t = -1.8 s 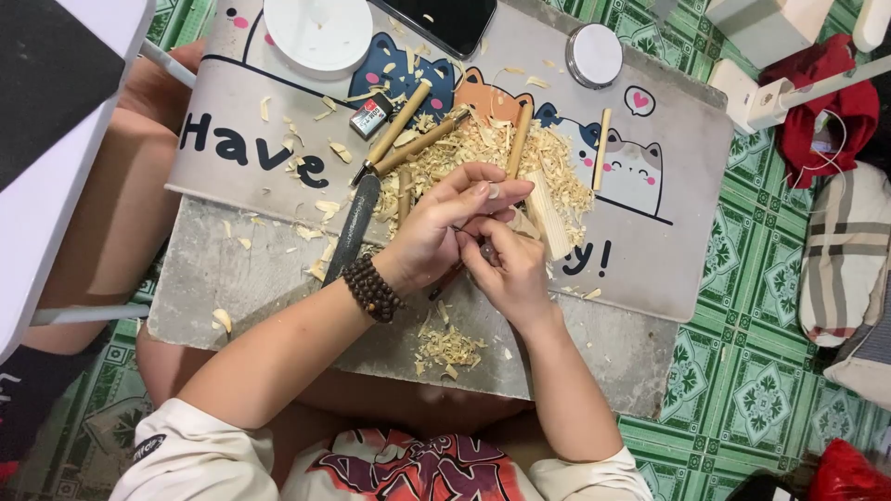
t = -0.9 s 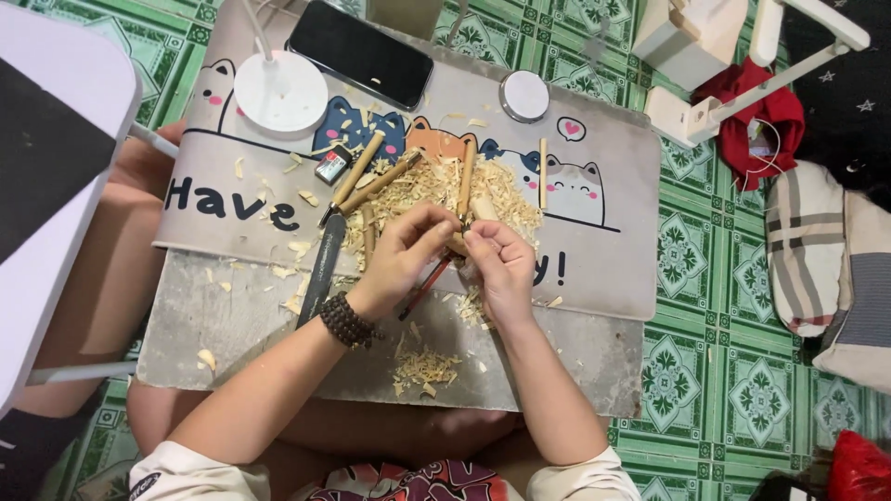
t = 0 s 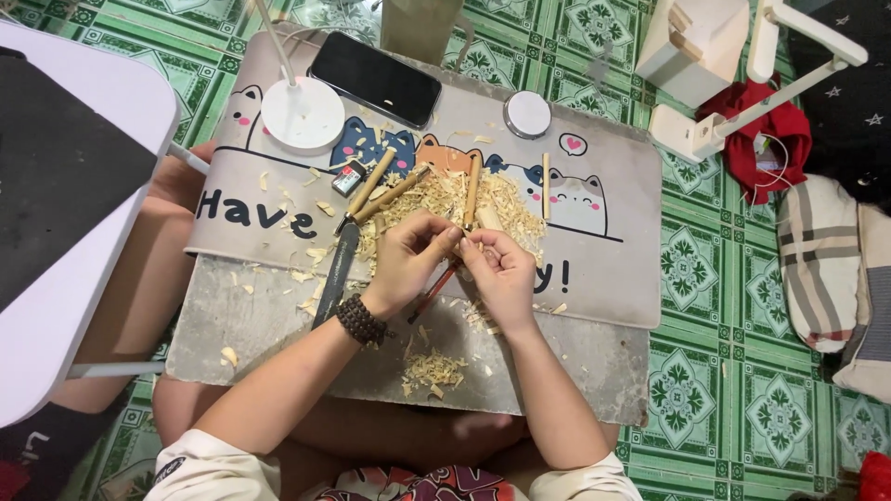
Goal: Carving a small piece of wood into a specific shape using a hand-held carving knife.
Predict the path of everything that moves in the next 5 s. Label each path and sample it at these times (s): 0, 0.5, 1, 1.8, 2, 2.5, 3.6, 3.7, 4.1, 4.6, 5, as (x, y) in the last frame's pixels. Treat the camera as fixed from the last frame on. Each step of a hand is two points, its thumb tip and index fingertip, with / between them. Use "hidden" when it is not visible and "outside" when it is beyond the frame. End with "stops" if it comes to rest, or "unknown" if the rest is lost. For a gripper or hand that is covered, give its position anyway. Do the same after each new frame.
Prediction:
left hand: (460, 228)/(461, 233) (463, 229)/(463, 234) (461, 231)/(462, 232) (457, 219)/(459, 225) (449, 218)/(452, 225) (439, 205)/(447, 210) (438, 216)/(462, 201) (444, 225)/(459, 225) (441, 263)/(435, 258) stops
right hand: (463, 242)/(463, 240) (463, 242)/(462, 239) (466, 243)/(461, 239) (466, 240)/(460, 235) (489, 226)/(475, 222) (468, 236)/(460, 222) (471, 231)/(465, 215) (481, 227)/(474, 212) stops

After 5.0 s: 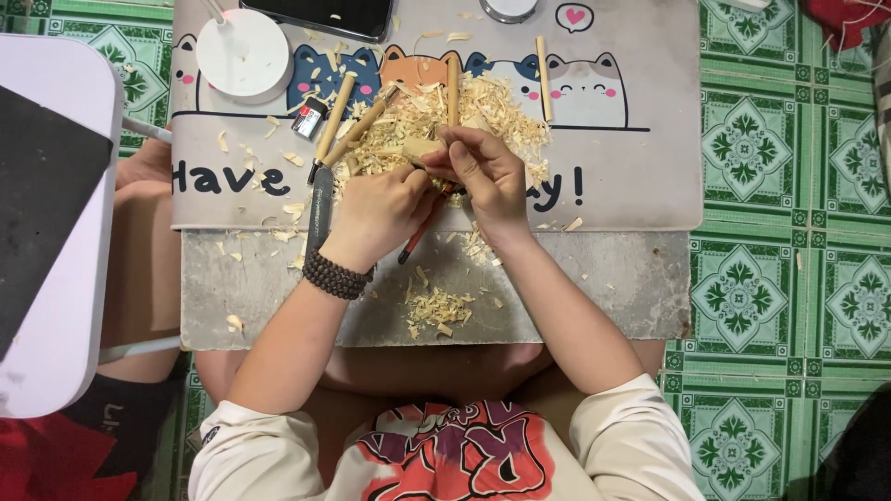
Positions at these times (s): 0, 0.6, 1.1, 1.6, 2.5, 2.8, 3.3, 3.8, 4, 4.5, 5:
small metal knife blade: hidden hidden (419, 150) (429, 148) (445, 145) (448, 143) (439, 148) (429, 152) (426, 159) hidden hidden
left hand: (434, 198)/(415, 195) (421, 174)/(420, 169) (414, 146)/(418, 148) (407, 145)/(415, 143) (407, 208)/(405, 196) (408, 204)/(404, 197) (408, 159)/(409, 157) (401, 154)/(406, 153) (409, 157)/(408, 154) (367, 156)/(392, 129) (407, 150)/(394, 132)
right hand: (456, 143)/(446, 131) (464, 148)/(455, 131) (429, 172)/(422, 153) (436, 162)/(425, 146) (455, 154)/(448, 137) (456, 153)/(449, 137) (451, 158)/(447, 138) (438, 163)/(431, 148) (432, 167)/(426, 150) (447, 167)/(438, 151) (430, 181)/(423, 167)

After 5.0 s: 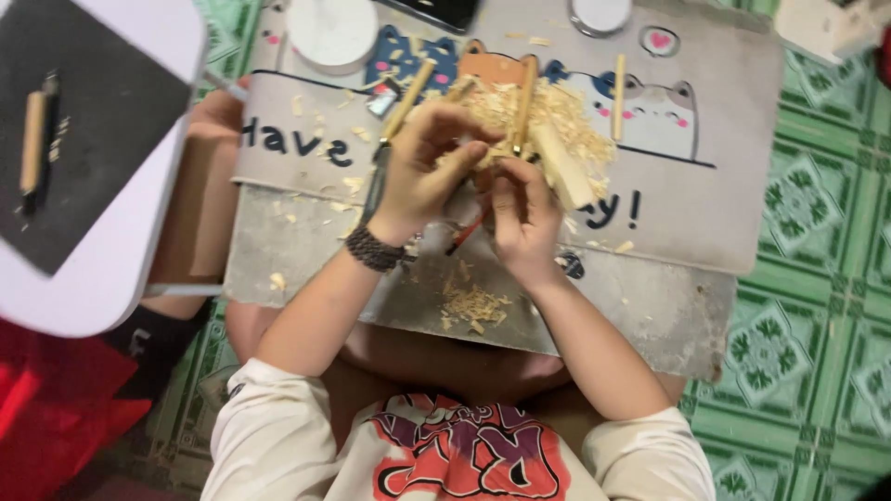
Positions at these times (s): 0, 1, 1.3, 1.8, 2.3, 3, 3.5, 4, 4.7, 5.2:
small clear plastic blade tube: hidden hidden hidden hidden hidden hidden hidden hidden (144, 102) (107, 122)
left hand: (490, 145)/(480, 125) (486, 162)/(491, 159) (488, 160)/(488, 152) (495, 164)/(502, 148) (482, 144)/(485, 146) (498, 185)/(507, 186) (507, 186)/(523, 181) (466, 142)/(490, 144) (58, 101)/(199, 96) (118, 125)/(83, 105)
right hand: (501, 180)/(496, 164) (502, 172)/(502, 165) (510, 166)/(509, 162) (512, 170)/(502, 161) (489, 173)/(485, 161) (483, 183)/(487, 167) (484, 195)/(485, 173) (465, 204)/(496, 171) (467, 202)/(471, 184) (471, 206)/(467, 189)

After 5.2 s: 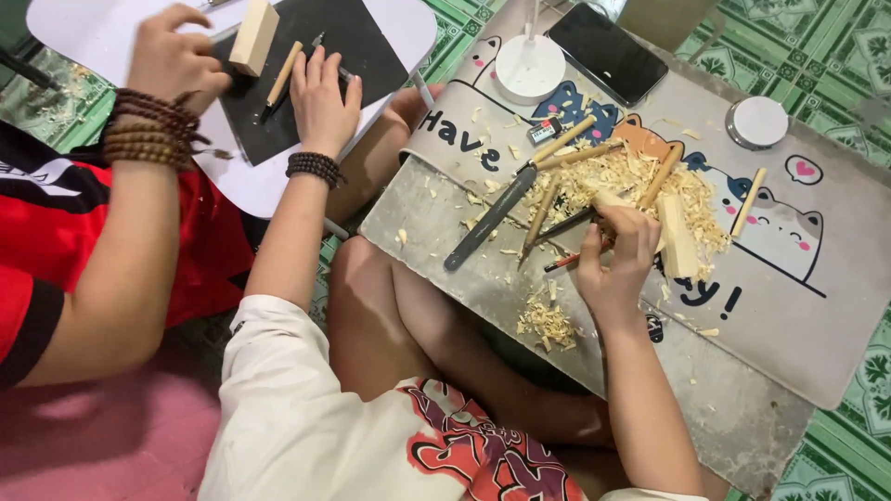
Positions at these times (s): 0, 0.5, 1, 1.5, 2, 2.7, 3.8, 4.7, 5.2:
black-handled craft knife: (564, 224) (564, 224) (564, 224) (564, 224) (564, 224) (564, 224) hidden (644, 229) (646, 237)
red pencil with black tip: (568, 260) (568, 260) (568, 260) (568, 260) (568, 260) (593, 262) (604, 266) stops
left hand: (355, 77)/(339, 57) (352, 80)/(333, 51) (343, 70)/(332, 58) (341, 68)/(335, 55) (501, 258)/(515, 240) (548, 265)/(554, 258) (591, 189)/(572, 189) (631, 240)/(624, 235) (628, 245)/(623, 241)
right hand: (595, 226)/(601, 209) (615, 225)/(622, 211) (624, 233)/(623, 223) (649, 236)/(648, 226) (678, 250)/(678, 244) (654, 250)/(649, 246) (715, 211)/(707, 207) (696, 211)/(680, 203) (673, 232)/(674, 220)

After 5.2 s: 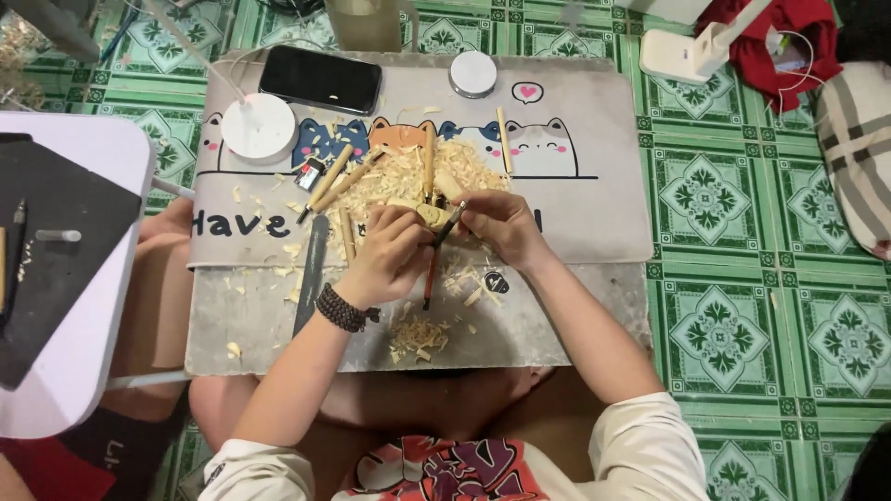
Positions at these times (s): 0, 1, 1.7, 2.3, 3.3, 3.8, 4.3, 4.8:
black-handled craft knife: (444, 231) (444, 236) (442, 226) (440, 225) (440, 225) (428, 235) (441, 241) (430, 250)
left hand: (432, 248)/(427, 247) (441, 256)/(452, 231) (431, 245)/(440, 229) (432, 235)/(437, 224) (431, 236)/(445, 225) (437, 237)/(422, 232) (444, 229)/(424, 220) (92, 218)/(79, 195)
right hand: (464, 214)/(459, 203) (471, 204)/(470, 200) (476, 196)/(474, 203) (475, 200)/(472, 208) (490, 188)/(488, 192) (512, 175)/(511, 180) (499, 176)/(500, 183) (500, 180)/(501, 185)

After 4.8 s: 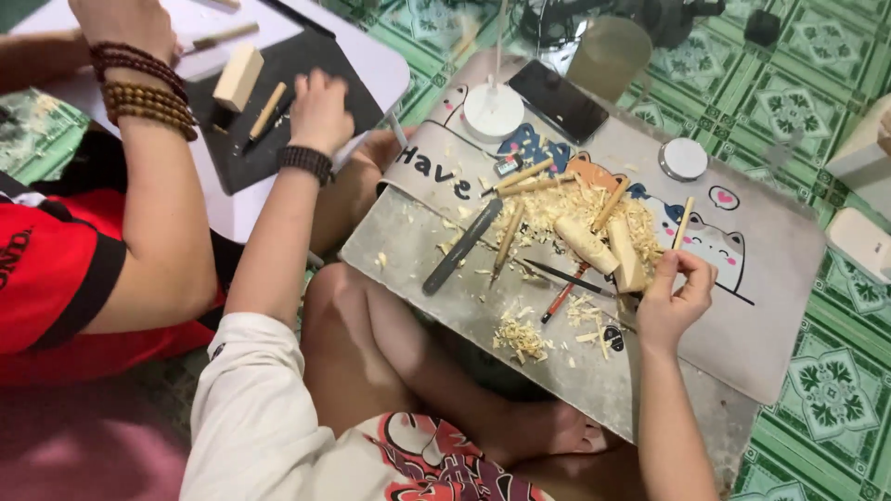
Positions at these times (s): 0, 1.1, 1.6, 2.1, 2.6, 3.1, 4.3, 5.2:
left hand: (340, 112)/(341, 93) (618, 263)/(635, 263) (599, 272)/(582, 271) (604, 257)/(574, 269) (602, 268)/(588, 270) (616, 254)/(583, 279) (626, 283)/(640, 284) (618, 271)/(622, 269)
right hand: (671, 254)/(668, 258) (580, 295)/(584, 293) (569, 314)/(572, 317) (568, 295)/(575, 298) (584, 291)/(583, 298) (598, 287)/(598, 301) (608, 289)/(608, 289) (661, 272)/(656, 279)

